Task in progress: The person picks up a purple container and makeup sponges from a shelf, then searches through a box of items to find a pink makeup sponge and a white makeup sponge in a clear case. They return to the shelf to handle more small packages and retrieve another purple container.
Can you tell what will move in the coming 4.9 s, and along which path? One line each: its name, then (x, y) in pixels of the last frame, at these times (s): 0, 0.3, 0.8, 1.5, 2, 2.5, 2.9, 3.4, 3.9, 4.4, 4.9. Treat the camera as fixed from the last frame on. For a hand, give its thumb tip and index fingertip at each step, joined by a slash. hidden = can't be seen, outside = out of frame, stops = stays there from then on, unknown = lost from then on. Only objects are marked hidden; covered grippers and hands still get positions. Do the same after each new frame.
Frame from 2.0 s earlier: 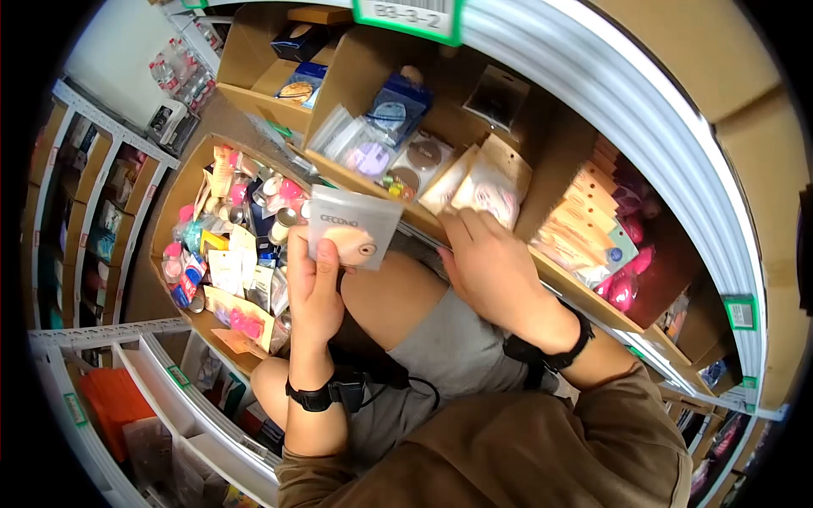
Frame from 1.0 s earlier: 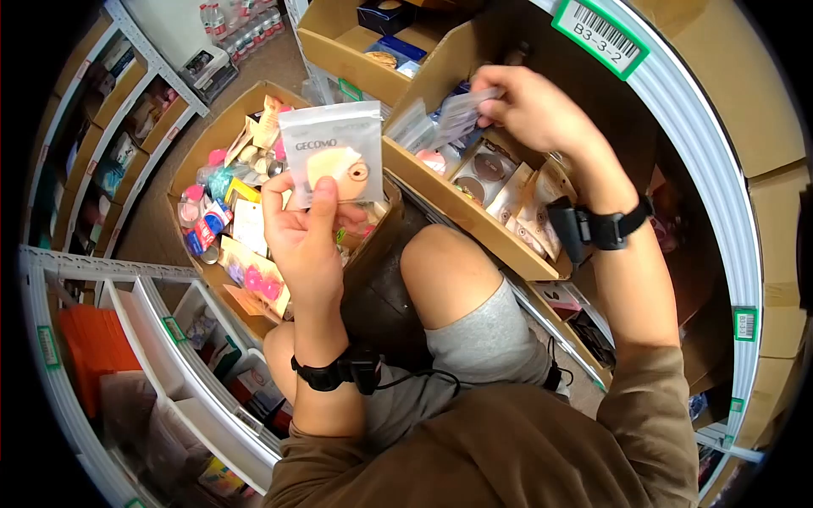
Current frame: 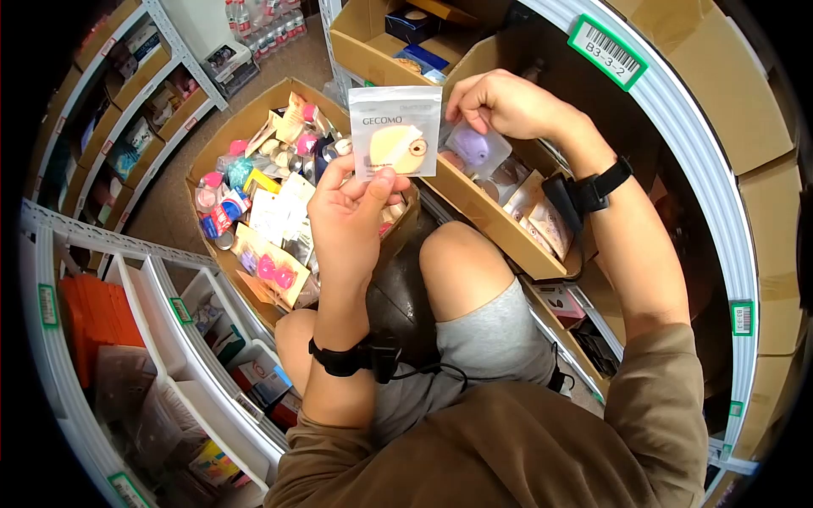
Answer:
beige puff in GECOMO pouch: (395, 133) (403, 135) (473, 119) hidden hidden hidden (466, 154) stops
purple puff in GECOMO pouch: (473, 147) (468, 148) (449, 165) hidden hidden hidden hidden hidden hidden hidden hidden
pink sponge in clear wrapper: (285, 277) (285, 277) (285, 277) (282, 279) (290, 213) (423, 278) (580, 316) (655, 303) (656, 316) hidden hidden
pink sponge in clear wrapper: (267, 268) (267, 268) (267, 268) (267, 268) (267, 268) (267, 268) (267, 268) (267, 268) (267, 268) (304, 261) (422, 241)
left hand: (388, 165)/(380, 152) (391, 167)/(382, 158) (400, 173)/(379, 155) (259, 194)/(251, 198) (209, 218)/(197, 222) (399, 292)/(406, 228) (522, 313)/(519, 260) (478, 250)/(475, 228) (242, 216)/(235, 214) (263, 247)/(251, 251) (395, 241)/(401, 191)
right hand: (483, 117)/(488, 120) (482, 118)/(478, 129) (484, 123)/(477, 100) (286, 275)/(276, 262) (279, 216)/(274, 211) (477, 281)/(491, 231) (578, 342)/(601, 305) (662, 306)/(662, 307) (652, 301)/(657, 290) (613, 302)/(614, 298) (590, 312)/(592, 307)

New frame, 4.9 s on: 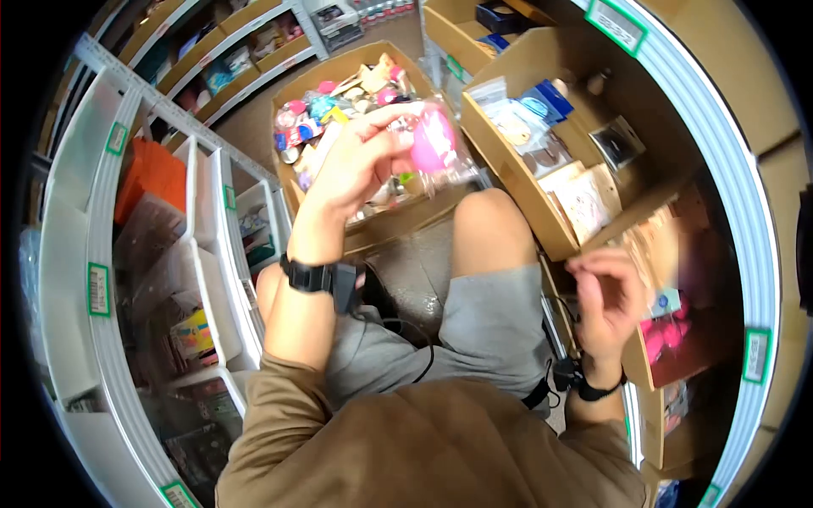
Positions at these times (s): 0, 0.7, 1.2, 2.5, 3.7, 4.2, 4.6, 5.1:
pink sponge in clear wrapper: (432, 141) (574, 318) hidden hidden hidden hidden hidden hidden
cardboard bin of sponges and packets: (667, 292) (667, 292) (667, 292) (667, 292) (667, 292) (661, 298) (643, 319) (632, 323)
teal-topped puff packets: (662, 304) (662, 304) (662, 304) (649, 295) (648, 292) (658, 292) (650, 331) (612, 353)
stack of orange paper packets: (650, 248) (650, 248) (650, 248) (650, 248) (650, 248) (650, 248) (650, 248) (616, 260)
left hand: (410, 132)/(429, 105) (534, 296)/(543, 283) (534, 271)/(543, 265) (475, 226)/(487, 222) (493, 238)/(501, 232) (619, 342)/(648, 329) (585, 368)/(593, 361) (594, 391)/(602, 381)
right hand: (583, 272)/(585, 265) (578, 325)/(597, 296) (684, 336)/(696, 333) (648, 282)/(650, 253) (633, 287)/(640, 259) (661, 283)/(668, 273) (667, 330)/(679, 310) (668, 259)/(683, 242)

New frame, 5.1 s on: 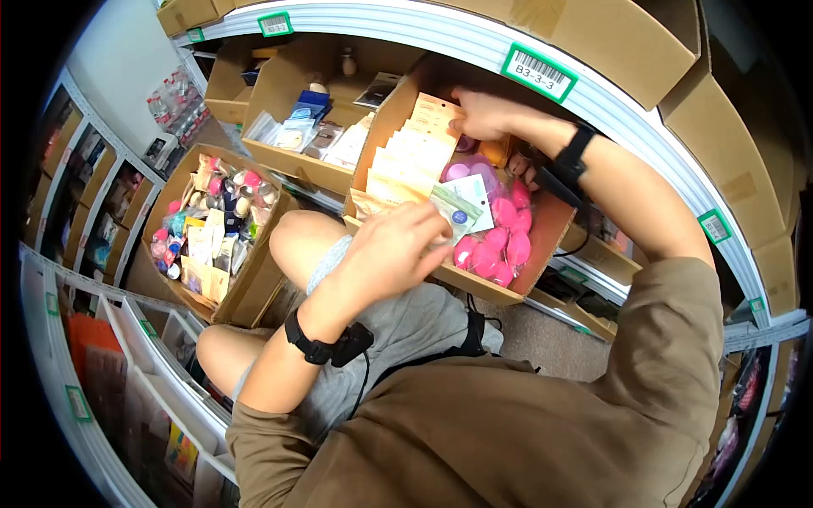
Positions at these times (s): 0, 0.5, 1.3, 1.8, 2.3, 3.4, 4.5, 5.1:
stack of orange paper packets: (410, 159) (404, 182) (397, 177) (397, 176) (405, 157) stops
purple four-sponge container: (467, 170) (451, 152) (430, 119) (427, 124) (420, 128) (409, 128) stops
orange sponge container: (494, 150) (494, 150) (494, 150) (494, 150) (494, 150) (494, 150) (494, 150) (479, 137)
yellow-orange sponge container: hidden (455, 98) hidden hidden hidden (452, 106) (448, 105) (441, 111)
left hand: (445, 247)/(440, 232) (454, 176)/(431, 129) (429, 189)/(419, 167) (427, 188)/(419, 166) (434, 184)/(421, 159) (431, 193)/(411, 167) stops
right hand: (447, 121)/(456, 101) (447, 164)/(423, 158) (450, 117)/(442, 111) (449, 119)/(454, 113) (448, 113)/(440, 113) (465, 106)/(472, 92) (459, 101)/(466, 97) (454, 103)/(444, 87)

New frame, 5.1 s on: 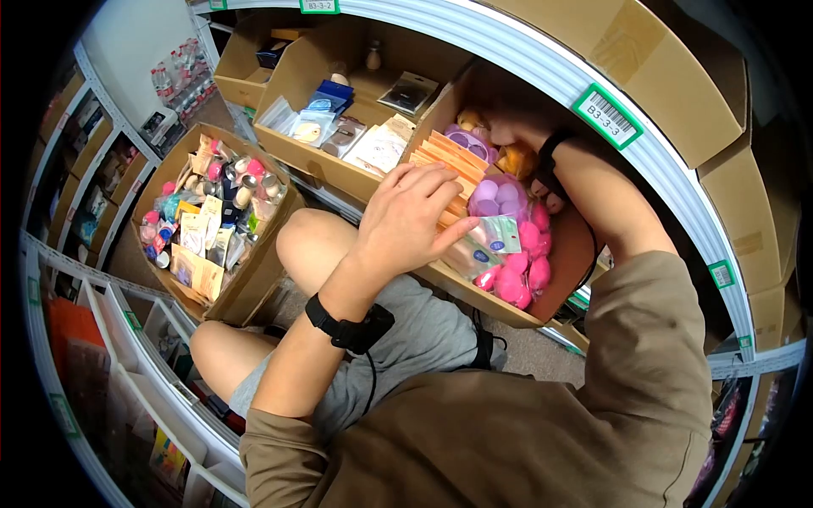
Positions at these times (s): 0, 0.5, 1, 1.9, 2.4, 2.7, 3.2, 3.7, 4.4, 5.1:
teal-topped puff packets: (485, 243) (485, 243) (485, 243) (485, 243) (485, 243) (485, 243) (485, 243) (485, 243) (485, 243) (495, 200)
stack of orange paper packets: (445, 169) (447, 169) (445, 167) (446, 168) (441, 186) (450, 169) (441, 191) (433, 194) (442, 178) (444, 176)
purple four-sponge container: (498, 199) (498, 199) (498, 199) (498, 199) (494, 193) (499, 203) (515, 191) (477, 148) (469, 135) (493, 139)
orange sponge container: (516, 160) (513, 156) (479, 109) (481, 107) (496, 109) stops
left hand: (473, 218)/(456, 186) (470, 220)/(457, 187) (472, 220)/(455, 188) (470, 217)/(456, 186) (497, 203)/(486, 151) (487, 220)/(470, 172) (483, 190)/(488, 149) (471, 197)/(469, 172) (446, 255)/(449, 203) (456, 212)/(465, 163)
right hand: (487, 117)/(478, 99) (519, 147)/(515, 138) (484, 99)/(481, 81) (498, 117)/(489, 69) (507, 211)/(508, 183) (504, 206)/(510, 188) (527, 199)/(514, 174) (502, 173)/(496, 123) (491, 147)/(498, 113) (520, 177)/(509, 171)

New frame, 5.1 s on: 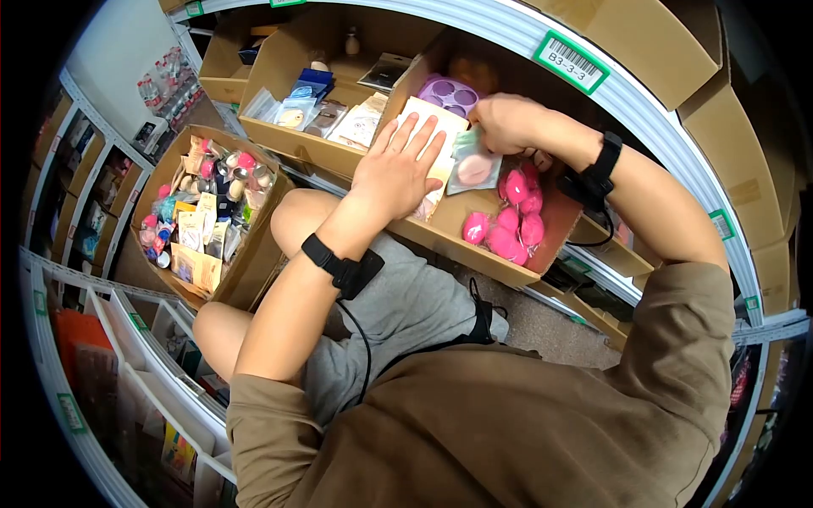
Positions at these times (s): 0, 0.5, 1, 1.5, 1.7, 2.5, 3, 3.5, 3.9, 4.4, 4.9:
cardboard bin of flat puff pouches: (333, 93) (333, 93) (333, 93) (333, 93) (333, 93) (333, 93) (333, 93) (319, 92) (339, 82) (342, 72) (342, 72)
cardboard bin of sponges and packets: (480, 168) (480, 168) (480, 168) (480, 168) (480, 168) (491, 144) (468, 116) stops
teal-topped puff packets: (474, 161) (482, 178) (479, 173) (476, 172) (480, 171) (479, 140) (479, 140) hidden hidden hidden hidden
stack of orange paper packets: (426, 146) (424, 144) (423, 145) (435, 109) stops
left hand: (437, 177)/(441, 129) (450, 188)/(450, 129) (451, 196)/(448, 131) (476, 221)/(476, 199) (468, 194)/(471, 181) (430, 194)/(427, 183) (296, 154)/(291, 146) (164, 203)/(159, 203) (114, 247)/(110, 247) (103, 275)/(102, 277) (98, 273)/(100, 273)
right hand: (497, 137)/(487, 134) (496, 146)/(479, 144) (490, 140)/(467, 130) (532, 261)/(533, 237) (497, 329)/(492, 295) (476, 242)/(481, 214) (456, 195)/(462, 168) (333, 173)/(330, 141) (347, 137)/(349, 114) (177, 150)/(181, 137) (171, 239)/(162, 224)

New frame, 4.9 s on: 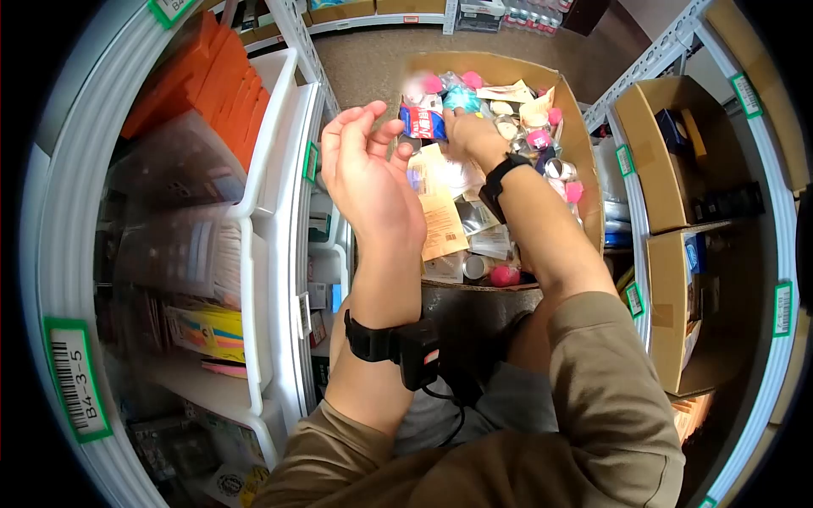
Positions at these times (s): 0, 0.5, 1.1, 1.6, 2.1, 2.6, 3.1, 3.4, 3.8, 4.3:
cardboard bin of sponges and packets: (692, 419) (692, 419) (692, 419) (692, 419) (692, 419) (692, 419) (692, 419) (692, 419) (692, 419) (676, 445)
white sponge in clear case: (412, 142) (412, 138) (492, 119) (650, 232) (662, 249) (638, 230) (656, 223) (700, 266) (694, 433) (672, 488)
left hand: (363, 110)/(360, 105) (370, 112)/(363, 112) (435, 112)/(428, 102) (662, 266)/(650, 175) (635, 220)/(648, 207) (635, 249)/(613, 178) (630, 223)/(625, 205) (674, 265)/(671, 267) (681, 438)/(685, 430) (639, 478)/(661, 466)
right hand: (445, 143)/(450, 114) (418, 143)/(419, 120) (512, 121)/(508, 99) (696, 198)/(681, 209) (703, 245)/(697, 216) (666, 259)/(663, 227) (677, 255)/(680, 230) (713, 296)/(717, 273) (689, 452)/(701, 439) outside/(683, 500)

